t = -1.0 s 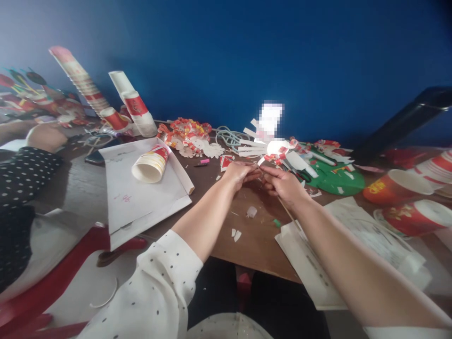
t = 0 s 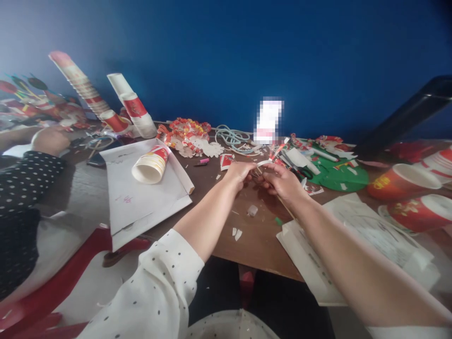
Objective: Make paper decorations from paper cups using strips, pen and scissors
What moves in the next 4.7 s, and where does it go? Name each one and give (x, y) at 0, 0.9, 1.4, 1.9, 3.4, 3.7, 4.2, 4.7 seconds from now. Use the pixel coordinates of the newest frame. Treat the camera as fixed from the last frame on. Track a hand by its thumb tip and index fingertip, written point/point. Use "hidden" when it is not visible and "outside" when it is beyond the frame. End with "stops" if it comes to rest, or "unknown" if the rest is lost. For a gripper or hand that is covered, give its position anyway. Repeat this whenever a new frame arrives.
left hand: (258, 165)/(254, 168) (263, 165)/(262, 169) (264, 166)/(263, 169) (264, 167)/(263, 171) (263, 166)/(262, 165) (263, 164)/(262, 166) (262, 166)/(263, 168) (262, 166)/(261, 170)
right hand: (261, 176)/(260, 167) (262, 174)/(257, 168) (262, 166)/(259, 166) (262, 164)/(259, 165) (260, 167)/(262, 163) (261, 167)/(262, 163) (263, 163)/(261, 165) unknown

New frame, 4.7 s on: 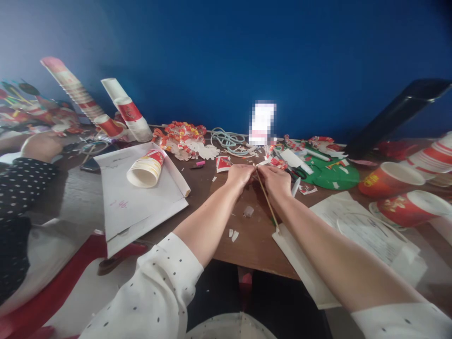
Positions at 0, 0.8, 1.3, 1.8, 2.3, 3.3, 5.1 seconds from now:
red and white paper cup cut into strips: (273, 160) (268, 159) (269, 160) (267, 161) (265, 162) (259, 157) (260, 158)

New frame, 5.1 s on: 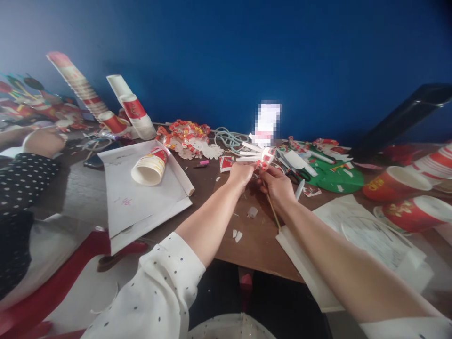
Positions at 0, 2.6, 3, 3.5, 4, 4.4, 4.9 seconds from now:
red and white paper cup cut into strips: (266, 158) (261, 155) (273, 155) stops
thin wooden stick: (271, 202) (282, 201) (276, 196) (278, 195) (277, 196) (276, 197) (274, 199)
left hand: (258, 165)/(259, 163) (249, 160)/(249, 160) (256, 164)/(257, 165) (256, 164)/(257, 164) stops

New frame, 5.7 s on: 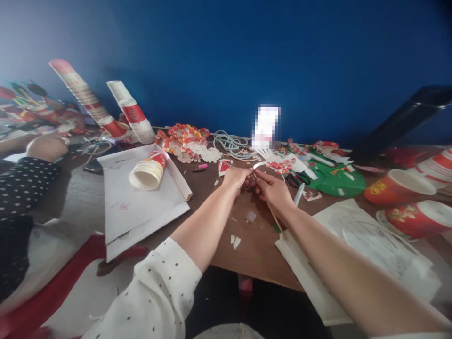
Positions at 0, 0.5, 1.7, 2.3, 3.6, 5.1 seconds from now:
left hand: (254, 167)/(251, 172) (255, 166)/(254, 169) (260, 163)/(260, 167) (258, 166)/(258, 171) (257, 164)/(253, 170) (256, 167)/(252, 173)

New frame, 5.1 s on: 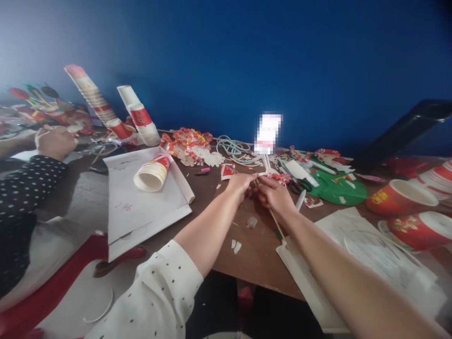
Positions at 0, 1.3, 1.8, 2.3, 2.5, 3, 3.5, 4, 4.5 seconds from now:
red and white paper cup cut into strips: (273, 174) (256, 170) (274, 169) (272, 170) (272, 171) (270, 169) stops
thin wooden stick: (271, 211) (276, 215) (277, 212) (277, 211) (278, 210) (284, 212) (280, 211) (284, 208) (283, 208)
right hand: (254, 184)/(253, 176) (258, 185)/(255, 187) (260, 184)/(259, 179) (259, 183)/(261, 179) (258, 184)/(261, 180) (262, 184)/(265, 181) (260, 186)/(258, 179) (265, 185)/(265, 179) (264, 185)/(264, 180)

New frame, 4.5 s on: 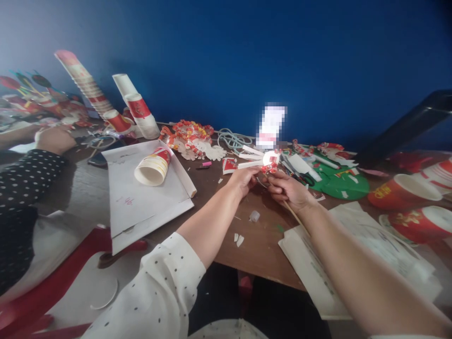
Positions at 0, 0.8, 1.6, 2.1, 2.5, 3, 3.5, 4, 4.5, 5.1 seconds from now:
red and white paper cup cut into strips: (270, 161) (273, 162) (270, 157) (272, 164) (275, 164) (276, 163) (278, 164) (277, 165) (279, 165) (278, 161)
right hand: (267, 180)/(267, 174) (267, 177)/(267, 174) (274, 177)/(273, 171) (264, 178)/(262, 171) (262, 178)/(259, 170) (264, 178)/(261, 170) (262, 177)/(260, 168) (262, 177)/(260, 167) (261, 178)/(257, 170) (261, 179)/(255, 175)

